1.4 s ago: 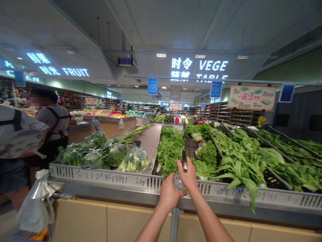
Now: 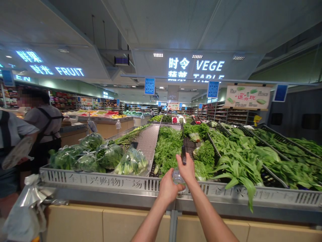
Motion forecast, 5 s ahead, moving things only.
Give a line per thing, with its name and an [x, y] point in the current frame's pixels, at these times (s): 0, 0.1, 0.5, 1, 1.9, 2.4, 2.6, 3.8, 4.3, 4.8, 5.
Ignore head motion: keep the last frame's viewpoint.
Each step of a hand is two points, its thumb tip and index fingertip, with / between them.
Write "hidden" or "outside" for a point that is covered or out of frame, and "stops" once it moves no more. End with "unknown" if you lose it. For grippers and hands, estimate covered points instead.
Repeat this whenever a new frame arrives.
clear spray bottle with black nozzle: [180, 170] [180, 170] [181, 170] [181, 171] [182, 178] [182, 178] [182, 178] [177, 185] [178, 188] [184, 210] [184, 208]
left hand: [183, 188]/[174, 168] [183, 187]/[173, 168] [184, 187]/[174, 169] [186, 189]/[175, 170] [186, 195]/[176, 174] [186, 198]/[176, 177] [186, 198]/[176, 176] [181, 206]/[172, 184] [181, 209]/[174, 186] [186, 238]/[179, 212] [184, 233]/[178, 208]
right hand: [178, 155]/[180, 156] [177, 155]/[179, 155] [177, 156]/[180, 155] [179, 156]/[181, 159] [178, 165]/[181, 160] [180, 163]/[181, 164] [179, 164]/[181, 163] [174, 170]/[174, 169] [175, 172]/[177, 168] [181, 190]/[181, 189] [179, 188]/[180, 186]

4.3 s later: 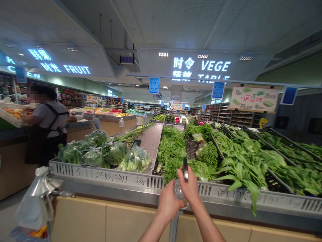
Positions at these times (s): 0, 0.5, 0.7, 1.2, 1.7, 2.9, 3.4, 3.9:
clear spray bottle with black nozzle: [182, 186] [187, 208] [187, 205] [183, 187] [183, 174] [183, 174] [183, 175] [182, 177]
left hand: [185, 206]/[178, 184] [189, 235]/[182, 210] [187, 230]/[181, 205] [184, 205]/[177, 182] [185, 195]/[175, 171] [185, 192]/[177, 170] [185, 193]/[176, 170] [184, 195]/[177, 173]
right hand: [179, 170]/[181, 167] [184, 189]/[184, 188] [183, 187]/[184, 184] [180, 171]/[182, 166] [181, 160]/[182, 162] [180, 159]/[183, 156] [180, 160]/[182, 160] [179, 162]/[181, 159]

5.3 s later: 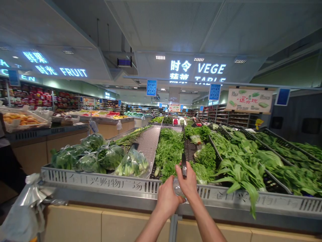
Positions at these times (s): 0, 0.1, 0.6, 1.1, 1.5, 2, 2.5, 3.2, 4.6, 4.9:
left hand: [183, 201]/[176, 178] [184, 200]/[176, 177] [187, 196]/[179, 174] [186, 199]/[179, 176] [186, 199]/[179, 176] [184, 200]/[176, 175] [180, 202]/[172, 179] [179, 207]/[174, 186] [180, 206]/[173, 184] [181, 207]/[174, 186]
right hand: [177, 166]/[180, 164] [178, 165]/[181, 163] [181, 163]/[184, 160] [182, 162]/[183, 162] [180, 164]/[183, 161] [179, 165]/[181, 161] [176, 165]/[177, 167] [173, 169]/[175, 168] stops

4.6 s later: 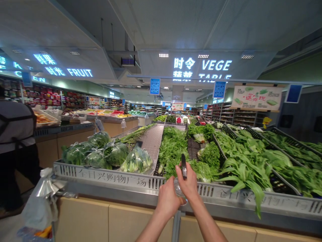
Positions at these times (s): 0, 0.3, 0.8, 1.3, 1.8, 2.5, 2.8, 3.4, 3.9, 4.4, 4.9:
clear spray bottle with black nozzle: [181, 183] [182, 183] [182, 181] [187, 201] [187, 204] [185, 186] [184, 182] [184, 175] [184, 176] [185, 174] [184, 173]
left hand: [183, 202]/[177, 181] [184, 203]/[178, 183] [184, 200]/[178, 179] [189, 223]/[182, 200] [189, 224]/[182, 201] [187, 203]/[180, 182] [186, 199]/[180, 178] [186, 191]/[179, 172] [187, 192]/[181, 174] [188, 190]/[181, 171] [186, 188]/[180, 171]
right hand: [177, 167]/[180, 165] [178, 167]/[180, 167] [179, 165]/[181, 164] [184, 184]/[185, 180] [184, 187]/[184, 184] [182, 170]/[183, 170] [182, 167]/[183, 166] [181, 161]/[183, 161] [181, 161]/[183, 161] stops

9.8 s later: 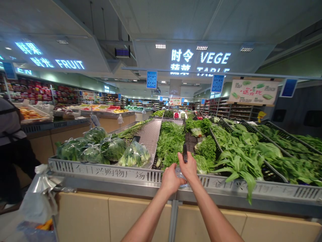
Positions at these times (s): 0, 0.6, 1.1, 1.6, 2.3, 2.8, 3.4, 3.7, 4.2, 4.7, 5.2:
clear spray bottle with black nozzle: [182, 167] [185, 173] [184, 176] [184, 194] [185, 192] [183, 184] [184, 177] [185, 173] [185, 171] stops
left hand: [185, 183]/[177, 166] [186, 190]/[179, 171] [187, 194]/[180, 177] [186, 214]/[180, 189] [186, 208]/[180, 183] [183, 197]/[179, 177] [187, 192]/[180, 173] [187, 188]/[181, 168] [186, 186]/[181, 165] stops
right hand: [179, 153]/[181, 155] [182, 159]/[183, 158] [180, 162]/[183, 162] [181, 179]/[183, 173] [181, 176]/[184, 171] [180, 168]/[183, 163] [181, 162]/[184, 158] [182, 160]/[185, 155] [182, 157]/[185, 153] stops

